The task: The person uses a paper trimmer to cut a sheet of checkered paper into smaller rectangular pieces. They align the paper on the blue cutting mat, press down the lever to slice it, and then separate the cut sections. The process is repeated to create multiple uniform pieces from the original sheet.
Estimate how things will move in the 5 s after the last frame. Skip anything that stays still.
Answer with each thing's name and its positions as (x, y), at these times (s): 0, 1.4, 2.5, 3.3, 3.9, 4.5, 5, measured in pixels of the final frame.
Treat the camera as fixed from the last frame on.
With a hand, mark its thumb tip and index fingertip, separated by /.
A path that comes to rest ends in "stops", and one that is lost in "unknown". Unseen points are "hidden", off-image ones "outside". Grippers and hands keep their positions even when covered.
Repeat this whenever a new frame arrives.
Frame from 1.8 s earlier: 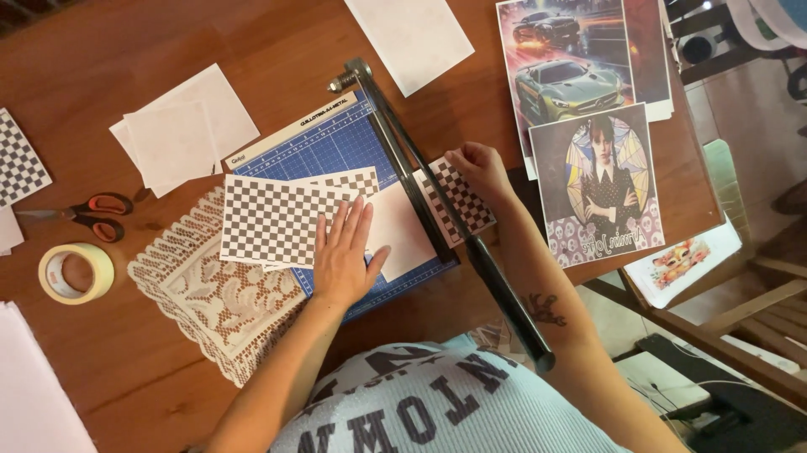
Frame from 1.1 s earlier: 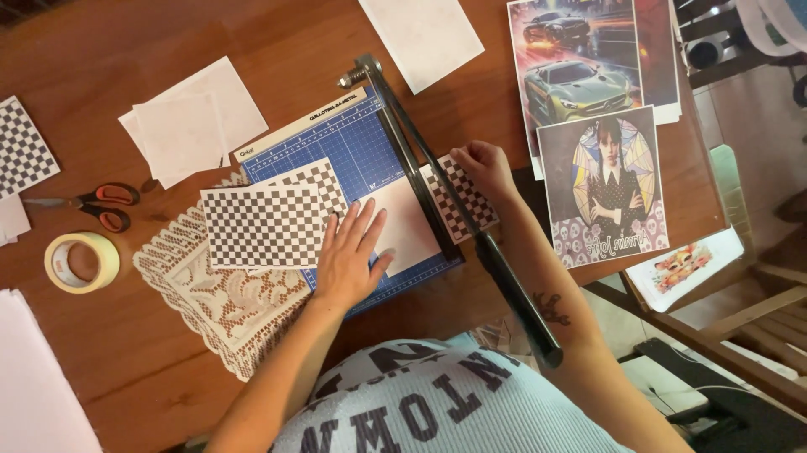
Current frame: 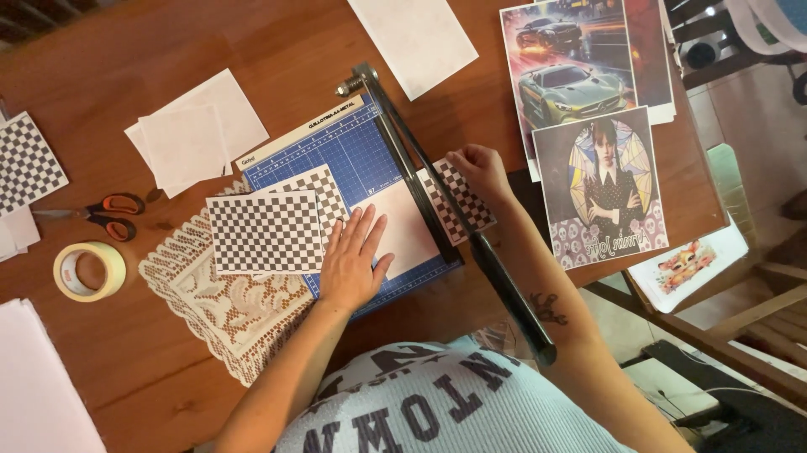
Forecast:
right hand: (450, 154)/(454, 167) (446, 152)/(452, 165) (446, 153)/(452, 163) (508, 333)/(503, 276) (540, 297)/(499, 276) (455, 258)/(506, 209) (437, 212)/(449, 204)

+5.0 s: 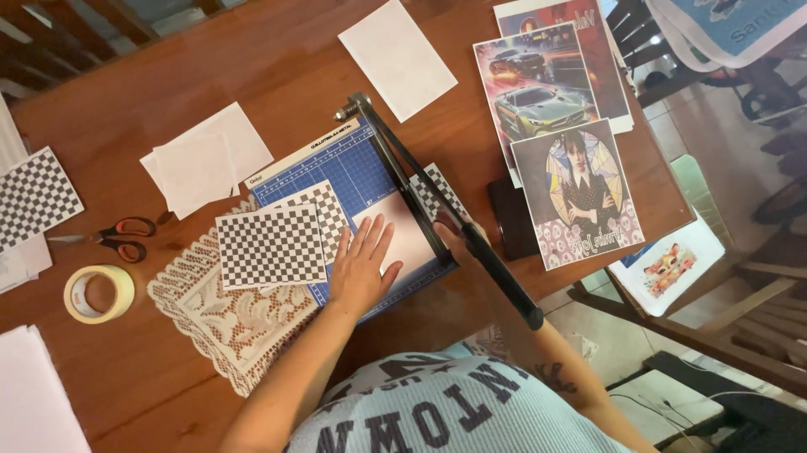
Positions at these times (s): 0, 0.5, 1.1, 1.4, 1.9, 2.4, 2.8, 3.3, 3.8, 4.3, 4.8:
white paper piece: (396, 238) (398, 239) (400, 238) (398, 240) (398, 239) (405, 234) (452, 157) (405, 72) (409, 66) stops
left hand: (404, 265)/(393, 227) (395, 261)/(372, 243) (387, 271)/(373, 254) (387, 268)/(374, 254) (393, 271)/(374, 254) (387, 269)/(373, 251) (383, 265)/(375, 242) (378, 259)/(372, 239) (377, 257)/(370, 236) (286, 253)/(256, 241) (249, 258)/(201, 266)
right hand: (430, 219)/(441, 213) (439, 222)/(439, 220) (439, 221)/(445, 223) (434, 223)/(459, 187) (442, 222)/(444, 195) (434, 222)/(433, 208) (480, 156)/(484, 147) (393, 123)/(398, 81) (419, 126)/(420, 105) (447, 221)/(470, 200) (433, 219)/(458, 213)

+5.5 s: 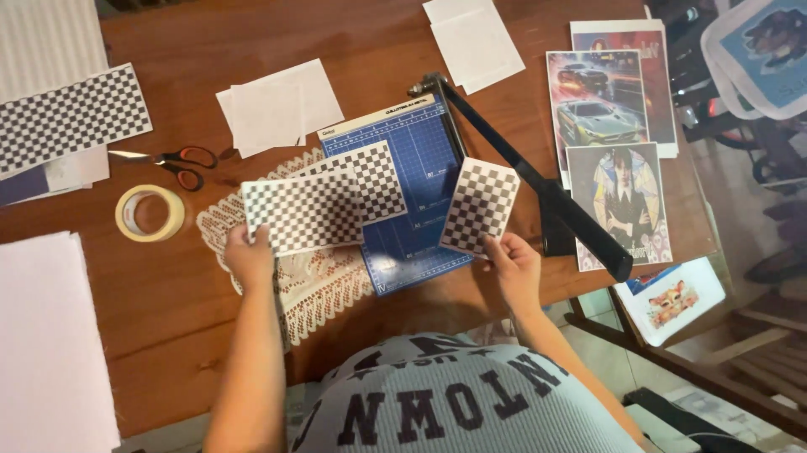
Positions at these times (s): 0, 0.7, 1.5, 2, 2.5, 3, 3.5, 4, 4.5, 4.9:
checkered paper sheet: (303, 214) (251, 274) stops
small checkered paper piece: (479, 208) (380, 223) (454, 234) (463, 230) (471, 226) (489, 215) (483, 207) (475, 204) stops
left hand: (270, 229)/(259, 228) (214, 298)/(202, 300) (448, 266)/(455, 230) (467, 257)/(461, 218) (472, 260)/(464, 218) (479, 258)/(467, 209) (474, 263)/(464, 202) (472, 251)/(461, 196) stops
right hand: (488, 237)/(487, 242) (404, 250)/(406, 251) (467, 251)/(476, 250) (483, 258)/(484, 265) (485, 260)/(483, 270) (510, 237)/(511, 252) (490, 243)/(503, 207) (486, 204)/(491, 210) stops

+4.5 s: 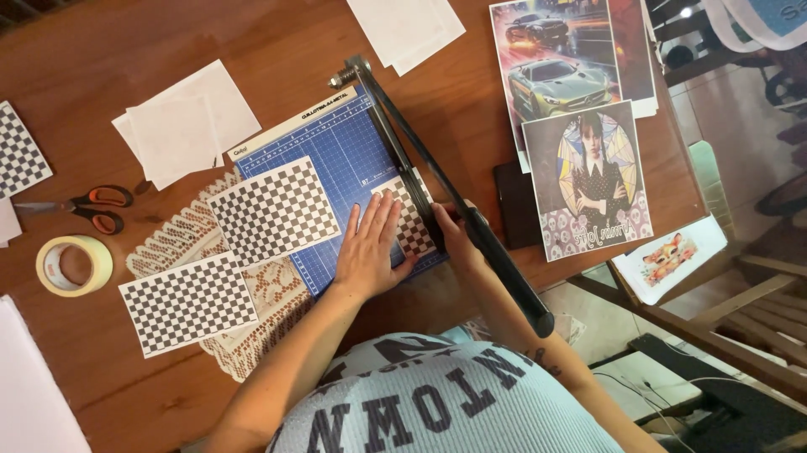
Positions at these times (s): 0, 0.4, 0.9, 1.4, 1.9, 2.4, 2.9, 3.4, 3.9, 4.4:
paper trimmer lever with black handle: (456, 198) (456, 198) (456, 198) (456, 198) (456, 198) (452, 219) (433, 203) (448, 214) (454, 207) (454, 207)
right hand: (433, 204)/(439, 211) (430, 204)/(438, 210) (434, 204)/(441, 211) (457, 205)/(456, 196) (475, 213)/(472, 203) (574, 319)/(493, 201) (482, 307)/(484, 255) (522, 260)/(489, 271) (451, 250)/(486, 210) (440, 223)/(444, 217)

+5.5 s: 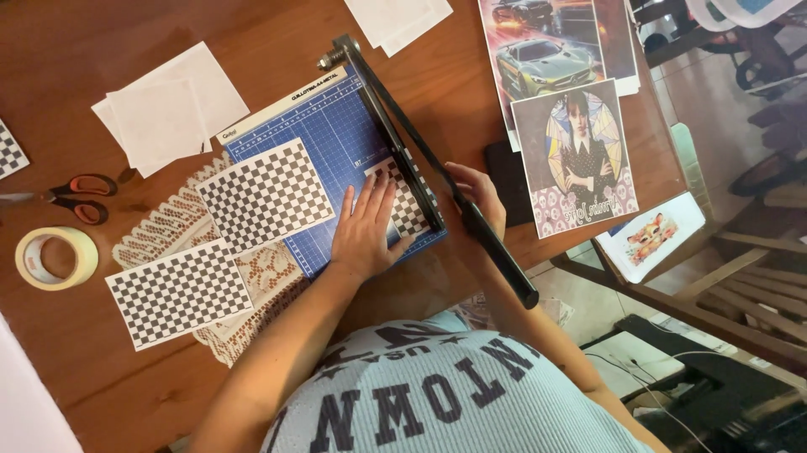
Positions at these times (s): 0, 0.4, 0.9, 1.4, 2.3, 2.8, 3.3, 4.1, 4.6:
left hand: (413, 237)/(393, 181) (416, 238)/(394, 181) (393, 230)/(384, 213) (398, 235)/(391, 220) (399, 238)/(399, 219) (400, 240)/(402, 219) (407, 242)/(397, 227) (404, 242)/(395, 234) (402, 241)/(401, 230)
right hand: (438, 194)/(451, 165) (444, 189)/(442, 178) (431, 199)/(435, 196) (433, 202)/(435, 197) (435, 194)/(440, 183) (435, 189)/(459, 142) (432, 196)/(430, 191) (438, 190)/(437, 190) (447, 185)/(453, 151)

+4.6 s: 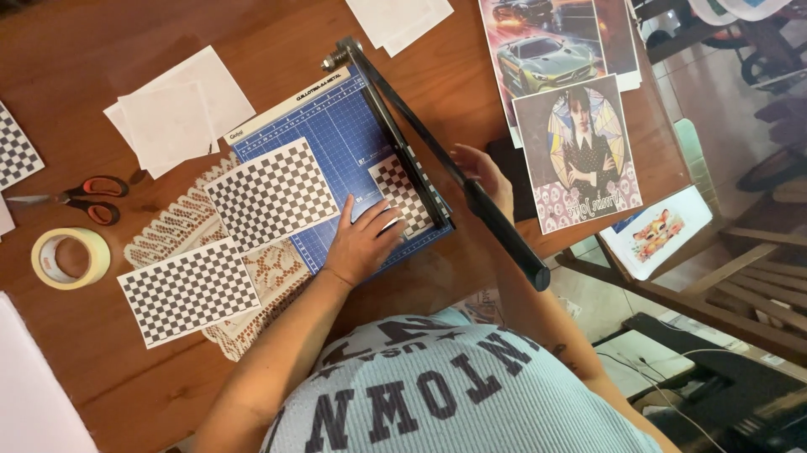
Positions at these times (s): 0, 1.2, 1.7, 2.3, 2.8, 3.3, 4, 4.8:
left hand: (405, 236)/(404, 225) (407, 238)/(401, 232) (406, 236)/(405, 227) (410, 230)/(402, 197) (418, 232)/(395, 186) stops
right hand: (447, 177)/(452, 145) (439, 202)/(438, 194) (438, 200)/(438, 193) (442, 200)/(442, 195) (431, 193)/(441, 193) (431, 194)/(440, 196) (440, 190)/(446, 192) (441, 193)/(446, 197)

